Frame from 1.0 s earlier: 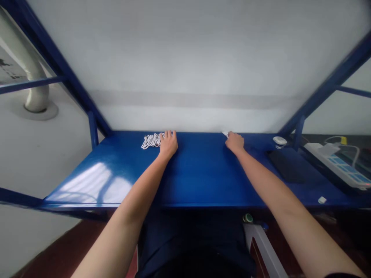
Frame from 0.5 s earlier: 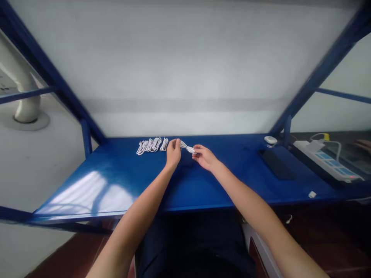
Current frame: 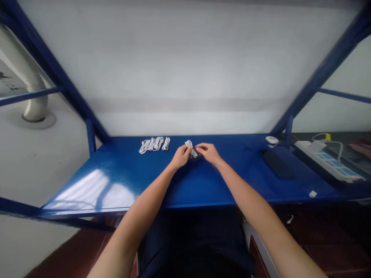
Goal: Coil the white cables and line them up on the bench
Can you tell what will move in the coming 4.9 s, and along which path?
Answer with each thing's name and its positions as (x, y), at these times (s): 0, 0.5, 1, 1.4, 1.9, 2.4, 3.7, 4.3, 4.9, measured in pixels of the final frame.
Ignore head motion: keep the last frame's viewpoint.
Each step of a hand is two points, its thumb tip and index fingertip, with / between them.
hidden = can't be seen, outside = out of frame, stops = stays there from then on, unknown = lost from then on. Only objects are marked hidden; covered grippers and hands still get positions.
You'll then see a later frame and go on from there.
left hand: (193, 146)/(193, 151) (194, 147)/(193, 152) (194, 147)/(191, 153) (194, 145)/(194, 152) (197, 150)/(196, 156) (196, 153)/(193, 159) (194, 144)/(190, 154) (195, 146)/(193, 154) (196, 151)/(196, 156)

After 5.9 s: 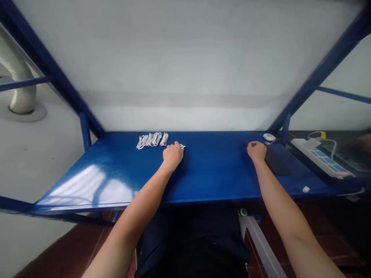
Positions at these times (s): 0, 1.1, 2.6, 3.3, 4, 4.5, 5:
white cable: (180, 147) (173, 138) (173, 140) (173, 140) (174, 138) (192, 147) (195, 153)
left hand: (183, 149)/(178, 146) (186, 142)/(179, 135) (193, 154)/(190, 145) (197, 155)/(193, 147) (185, 144)/(180, 140) (199, 161)/(198, 151) (189, 151)/(192, 151)
right hand: (250, 144)/(249, 144) (223, 150)/(221, 152) (199, 153)/(201, 146) (199, 154)/(201, 145) (199, 154)/(201, 146) (201, 154)/(201, 146) (204, 150)/(200, 147)

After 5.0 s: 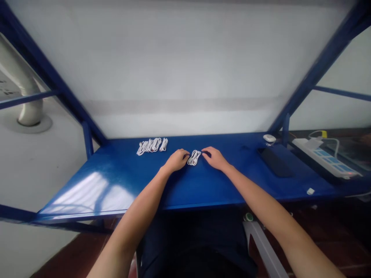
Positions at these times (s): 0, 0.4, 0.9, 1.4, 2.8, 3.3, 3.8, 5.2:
white cable: (194, 158) (195, 158) (195, 158) (196, 158) (200, 165) (200, 165) (198, 163) (189, 166)
left hand: (188, 155)/(191, 156) (194, 159)/(195, 153) (193, 161)/(196, 160) (197, 163)/(196, 164) (195, 158)/(194, 157) (194, 158)/(194, 159) (187, 160)/(185, 160) (152, 163)/(152, 160)
right hand: (202, 154)/(199, 151) (203, 156)/(197, 155) (203, 157)/(197, 154) (201, 157)/(198, 159) (202, 157)/(201, 158) (202, 157)/(201, 158) (208, 155)/(208, 157) (225, 156)/(227, 158)

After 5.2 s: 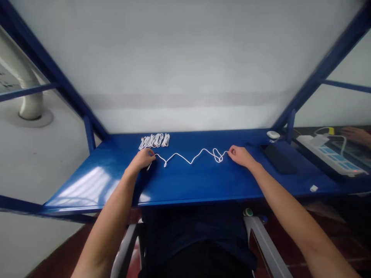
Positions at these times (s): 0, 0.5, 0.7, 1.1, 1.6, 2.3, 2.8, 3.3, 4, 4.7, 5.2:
white cable: (191, 161) (188, 159) (188, 159) (192, 160) (195, 157) (187, 147) (194, 156) (202, 163) (202, 167) (198, 164) (200, 158)
left hand: (154, 158)/(153, 156) (138, 158)/(137, 157) (145, 153)/(142, 152) (219, 162)/(221, 160) (198, 157)/(201, 159) (184, 148)/(186, 149) (191, 156)/(192, 157) (201, 162)/(204, 164) (205, 166)/(208, 167) (200, 155)/(200, 160) (201, 156)/(201, 152)
right hand: (228, 152)/(230, 155) (233, 151)/(235, 154) (229, 152)/(230, 154) (226, 153)/(226, 155) (223, 154)/(225, 157) (227, 150)/(228, 154) (223, 151)/(221, 153) (219, 159)/(217, 161) (210, 163)/(212, 163) (211, 164)/(211, 165) (202, 150)/(203, 153)

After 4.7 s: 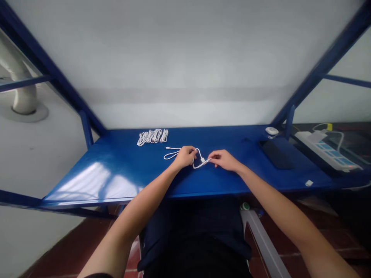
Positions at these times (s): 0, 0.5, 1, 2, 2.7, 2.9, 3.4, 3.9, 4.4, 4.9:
white cable: (195, 160) (198, 154) (202, 156) (197, 159) (194, 154) (192, 152) (186, 150) (186, 147) (187, 154) (194, 156)
left hand: (198, 151)/(198, 155) (199, 152)/(199, 148) (200, 158)/(203, 159) (186, 156)/(186, 155) (166, 157)/(166, 156) (160, 156)/(161, 152) (131, 160)/(130, 157) (129, 158)/(130, 157) (157, 152)/(161, 148) (197, 157)/(196, 147)
right hand: (209, 160)/(209, 161) (200, 146)/(201, 149) (219, 130)/(219, 136) (222, 152)/(219, 150) (226, 147)/(223, 146) (226, 147)/(223, 147) (238, 149)/(239, 151) (240, 149)/(241, 151) (222, 152)/(222, 153) (219, 153)/(217, 154)

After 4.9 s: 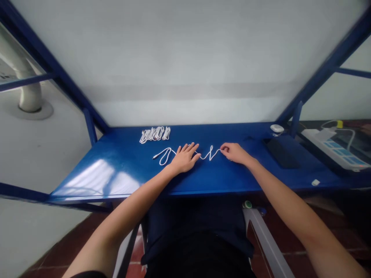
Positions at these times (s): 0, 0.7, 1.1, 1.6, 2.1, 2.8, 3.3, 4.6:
white cable: (196, 154) (187, 153) (186, 151) (190, 154) (192, 156) (203, 149) (198, 155) (203, 148)
left hand: (200, 155)/(198, 145) (208, 159)/(210, 152) (201, 157)/(205, 145) (184, 156)/(184, 146) (189, 155)/(193, 149) (198, 154)/(202, 148) (197, 158)/(201, 150) (202, 147)/(203, 145)
right hand: (221, 151)/(220, 152) (211, 165)/(208, 167) (205, 163)/(204, 162) (199, 161)/(194, 161) (194, 163)/(191, 164) (201, 155)/(199, 147) (200, 159)/(199, 155) (199, 139)/(203, 147)

